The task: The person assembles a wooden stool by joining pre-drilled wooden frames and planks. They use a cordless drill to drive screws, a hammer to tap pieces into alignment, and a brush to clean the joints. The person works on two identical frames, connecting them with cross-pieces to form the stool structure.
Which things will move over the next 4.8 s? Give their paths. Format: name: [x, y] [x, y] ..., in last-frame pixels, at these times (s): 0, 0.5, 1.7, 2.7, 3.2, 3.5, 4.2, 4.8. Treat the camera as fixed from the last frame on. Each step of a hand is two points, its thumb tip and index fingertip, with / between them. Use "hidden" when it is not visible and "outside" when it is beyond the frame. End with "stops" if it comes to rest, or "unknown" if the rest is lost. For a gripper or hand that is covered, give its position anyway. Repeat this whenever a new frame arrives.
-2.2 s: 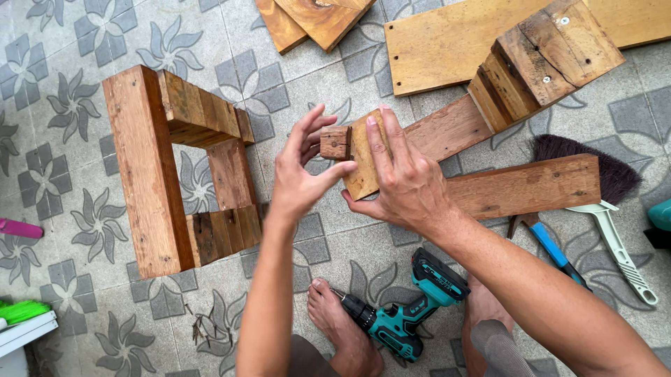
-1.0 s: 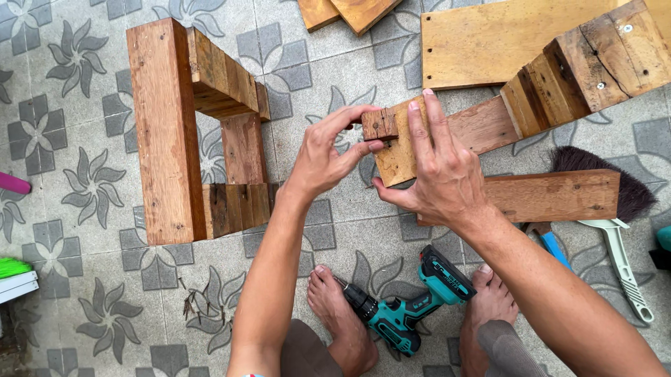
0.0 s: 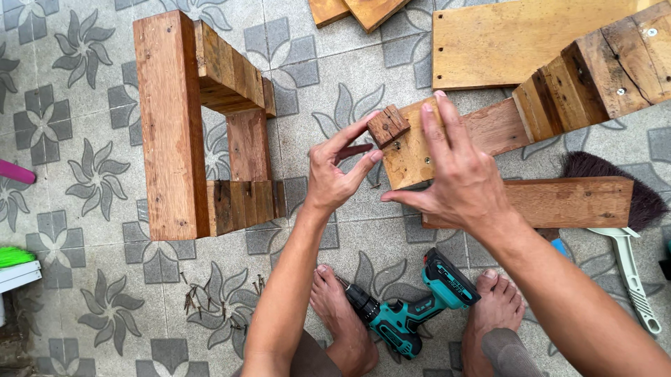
notched reddish wooden plank: [529, 203] [529, 203] [529, 203] [529, 203] [529, 203] [520, 199] outside outside
left hand: [381, 153]/[375, 114] [402, 166]/[370, 136] [393, 149]/[385, 104] [350, 131]/[349, 138] [430, 167]/[401, 107] [427, 143]/[399, 89] [424, 137]/[402, 84] [424, 135]/[402, 81]
right hand: [385, 200]/[433, 104] [397, 195]/[448, 104] [393, 197]/[449, 105] [425, 296]/[427, 271] [486, 242]/[472, 213] [517, 226]/[512, 170] outside outside

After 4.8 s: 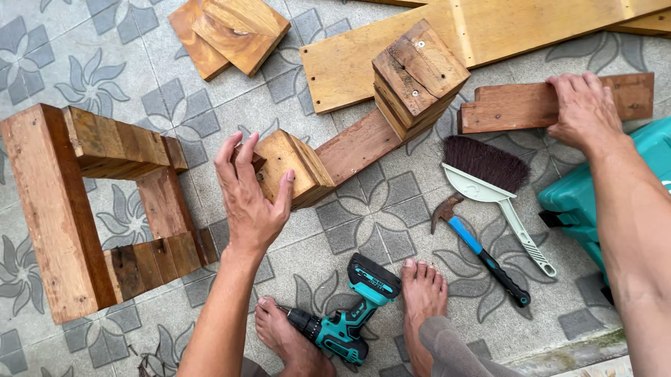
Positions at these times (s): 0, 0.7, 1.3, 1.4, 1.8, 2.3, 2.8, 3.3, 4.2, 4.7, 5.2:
teal cordless drill: [349, 318] [349, 318] [349, 318] [349, 318] [352, 326] [385, 313] [559, 369] [545, 366] [525, 290] [496, 326] [496, 326]
left hand: [289, 173]/[252, 135] [270, 167]/[239, 138] [271, 172]/[246, 149] [269, 173]/[243, 151] [259, 187]/[220, 141] [270, 186]/[236, 136] [290, 178]/[221, 146] [291, 177]/[241, 145] [283, 177]/[230, 157] [275, 176]/[230, 158] [282, 176]/[238, 159]
right hand: [551, 130]/[549, 80] [461, 226]/[472, 194] [458, 250]/[465, 223] [440, 260]/[440, 234] [359, 330]/[328, 323] [387, 326]/[345, 293] [536, 310]/[532, 265] [527, 328]/[535, 285] [527, 287]/[531, 250] [505, 220]/[526, 193] [419, 106]/[467, 32]

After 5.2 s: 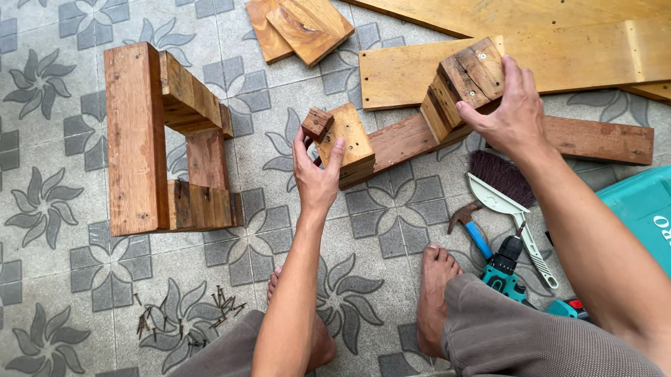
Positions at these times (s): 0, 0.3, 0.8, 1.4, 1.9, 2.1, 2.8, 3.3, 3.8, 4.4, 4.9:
small dark wooden block: [317, 124] [327, 148] stops
left hand: [342, 142]/[303, 125] [351, 161]/[311, 145] [332, 168]/[315, 147] [332, 160]/[307, 138] [311, 175]/[301, 141] [302, 168]/[296, 152] [331, 172]/[333, 135] [344, 160]/[317, 131] [327, 173]/[332, 135] [337, 171]/[325, 140] [342, 166]/[322, 141]

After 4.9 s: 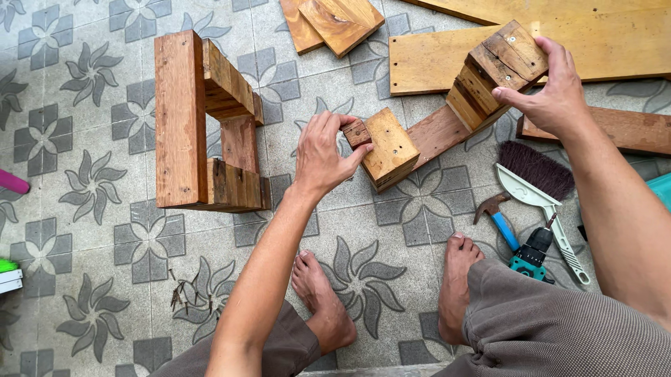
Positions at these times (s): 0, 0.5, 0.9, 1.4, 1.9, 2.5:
small dark wooden block: [356, 134] [356, 134] [347, 123] [349, 122] [349, 124] [348, 127]
left hand: [368, 150]/[349, 125] [368, 149]/[357, 117] [359, 136]/[352, 106] [364, 135]/[354, 103] [367, 134]/[354, 107] [362, 144]/[349, 112]
right hand: [495, 97]/[540, 39] [496, 97]/[541, 41] [497, 111]/[545, 69] [496, 112]/[547, 67] [496, 113]/[547, 70] [499, 116]/[550, 74]

